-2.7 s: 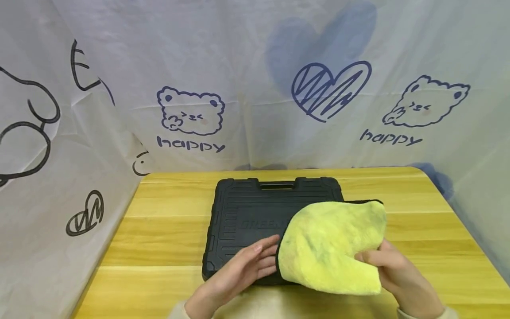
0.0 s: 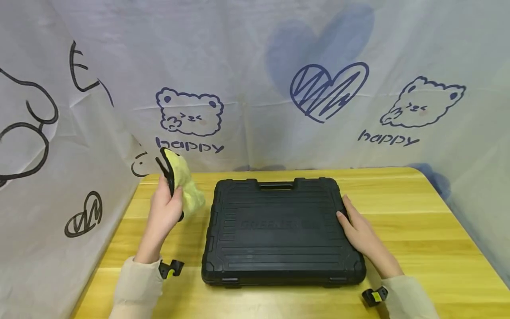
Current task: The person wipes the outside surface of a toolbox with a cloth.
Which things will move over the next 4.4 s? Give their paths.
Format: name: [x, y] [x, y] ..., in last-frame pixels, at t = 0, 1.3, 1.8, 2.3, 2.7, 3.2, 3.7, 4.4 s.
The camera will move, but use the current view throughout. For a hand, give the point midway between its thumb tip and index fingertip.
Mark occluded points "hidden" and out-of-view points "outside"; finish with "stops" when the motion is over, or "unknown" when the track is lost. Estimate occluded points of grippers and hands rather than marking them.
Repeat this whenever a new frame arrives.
yellow cloth with black trim: [181, 184] [208, 203] [204, 216] [202, 236] [200, 253] [202, 249] [205, 227] [207, 206]
left hand: [181, 175] [214, 199] [213, 212] [209, 230] [206, 244] [207, 232] [212, 216] [215, 190]

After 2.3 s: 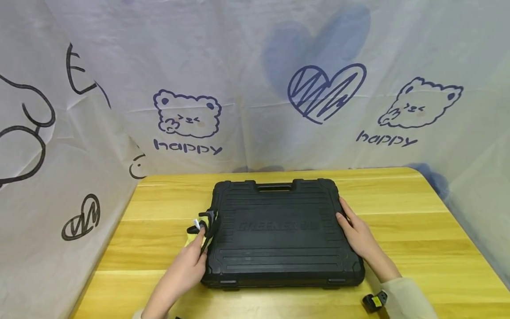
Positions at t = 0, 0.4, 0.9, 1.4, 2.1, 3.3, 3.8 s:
yellow cloth with black trim: [200, 238] [198, 255] [200, 251] [203, 228] [206, 208] [206, 194] [261, 257]
left hand: [207, 232] [204, 246] [205, 234] [210, 218] [213, 192] [192, 185] [239, 241]

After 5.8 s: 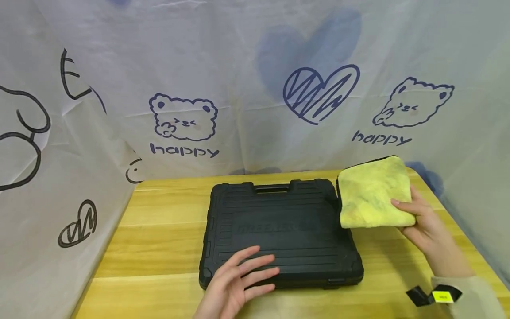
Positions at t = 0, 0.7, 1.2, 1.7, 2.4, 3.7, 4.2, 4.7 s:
black plastic toolbox: [278, 233] [278, 233] [278, 233] [278, 233] [278, 233] [278, 236] [276, 236] [277, 220]
left hand: [251, 249] [229, 227] [239, 169] [256, 180] [259, 189] [255, 180] [253, 191] [251, 174]

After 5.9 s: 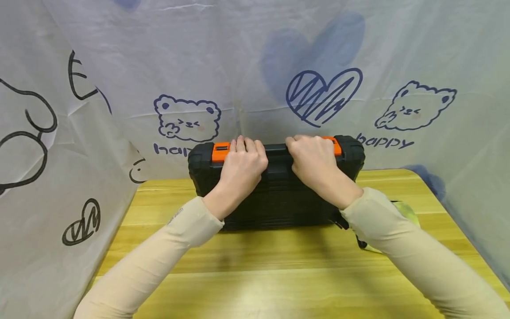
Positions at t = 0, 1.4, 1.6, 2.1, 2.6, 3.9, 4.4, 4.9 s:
black plastic toolbox: [277, 185] [286, 251] [287, 258] [286, 267] [282, 253] [279, 244] stops
left hand: [254, 150] [271, 271] [277, 296] outside [277, 301] [277, 291] [224, 214] [221, 220]
right hand: [296, 154] [302, 267] [298, 293] outside [290, 300] [294, 284] [344, 211] [389, 202]

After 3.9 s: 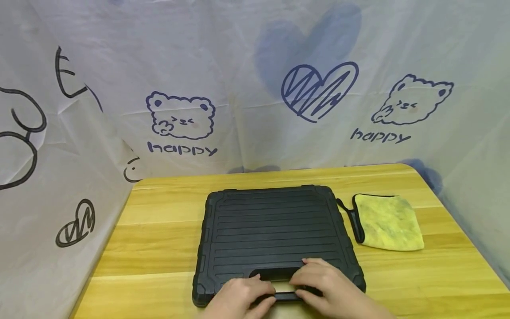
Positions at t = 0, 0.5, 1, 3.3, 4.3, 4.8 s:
yellow cloth with black trim: [387, 222] [387, 222] [387, 222] [354, 189] [282, 187] [250, 190]
left hand: [273, 289] [220, 213] [217, 218] stops
right hand: [289, 280] [340, 207] [385, 197] [353, 174] [272, 177] [238, 183]

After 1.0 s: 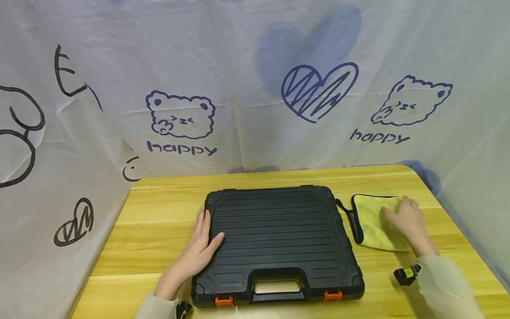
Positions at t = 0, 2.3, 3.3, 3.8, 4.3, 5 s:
yellow cloth with black trim: [383, 222] [355, 188] [282, 186] [250, 189] [239, 196] [230, 206]
right hand: [384, 198] [353, 174] [272, 177] [237, 182] [222, 191] [217, 211]

